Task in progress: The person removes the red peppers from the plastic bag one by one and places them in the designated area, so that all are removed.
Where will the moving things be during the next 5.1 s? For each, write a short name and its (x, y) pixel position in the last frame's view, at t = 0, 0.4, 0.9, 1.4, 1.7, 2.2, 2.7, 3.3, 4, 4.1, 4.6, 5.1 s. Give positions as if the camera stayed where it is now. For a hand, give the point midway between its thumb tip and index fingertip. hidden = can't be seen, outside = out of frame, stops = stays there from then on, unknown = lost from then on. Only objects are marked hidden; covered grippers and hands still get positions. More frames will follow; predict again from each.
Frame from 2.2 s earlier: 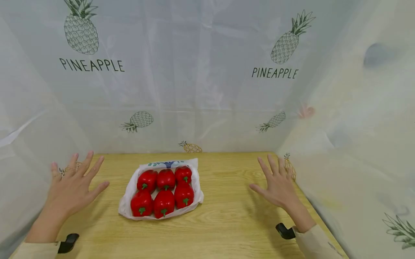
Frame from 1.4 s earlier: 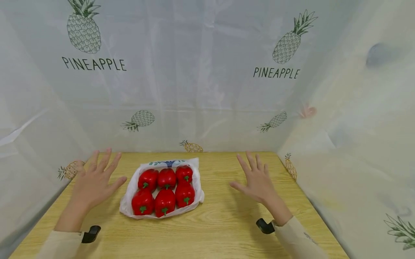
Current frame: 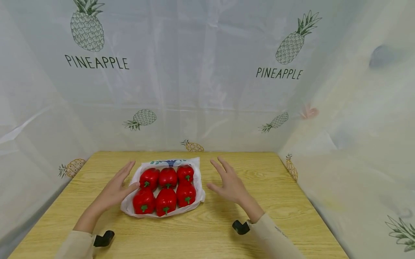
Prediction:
left hand: (135, 174) (135, 176) (136, 179) (136, 182) (137, 185) (135, 190) (134, 192) stops
right hand: (210, 174) (203, 178) (197, 182) (191, 187) (189, 190) (186, 192) (185, 195) stops

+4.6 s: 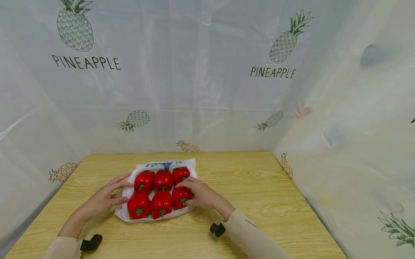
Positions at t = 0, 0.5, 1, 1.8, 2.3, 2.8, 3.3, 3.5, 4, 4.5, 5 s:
red bell pepper: (182, 197) (182, 198) (182, 198) (182, 198) (182, 196) (191, 183) (210, 171) (215, 169) (217, 168) (217, 170) (216, 172)
right hand: (179, 199) (179, 199) (179, 199) (179, 199) (180, 198) (191, 183) (210, 172) (214, 170) stops

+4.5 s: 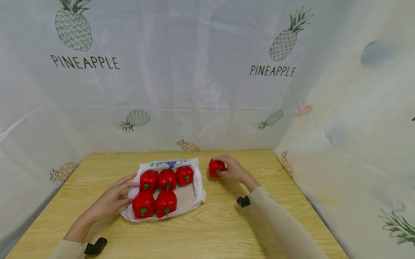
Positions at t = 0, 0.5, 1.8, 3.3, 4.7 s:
right hand: (216, 168) (216, 169) (218, 165) (188, 177) (169, 199)

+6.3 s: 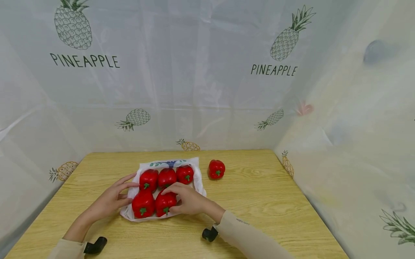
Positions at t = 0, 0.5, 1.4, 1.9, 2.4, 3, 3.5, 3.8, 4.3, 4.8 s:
red bell pepper: (166, 204) (167, 202) (189, 183) (208, 170) (225, 164) (235, 163) (236, 163) (236, 164) (237, 166) (237, 167)
right hand: (164, 206) (165, 202) (190, 183) (209, 171) (226, 164) (237, 162) (238, 162) (237, 163) stops

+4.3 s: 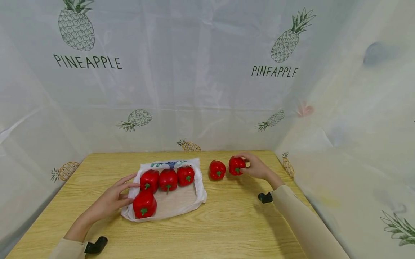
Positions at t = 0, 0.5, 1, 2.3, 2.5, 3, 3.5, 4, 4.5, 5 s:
right hand: (239, 165) (240, 166) (239, 169) (241, 168) (243, 168) (245, 166) (232, 166) (219, 171) (208, 175) (196, 181)

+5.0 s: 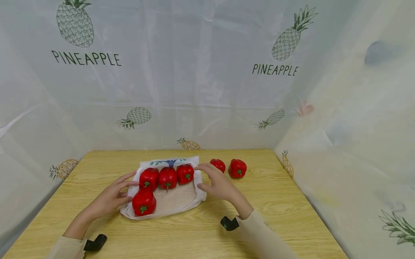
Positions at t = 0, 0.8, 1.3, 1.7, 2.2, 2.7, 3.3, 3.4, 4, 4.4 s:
right hand: (196, 179) (179, 188) (167, 195) (157, 200) (150, 203) (143, 206) stops

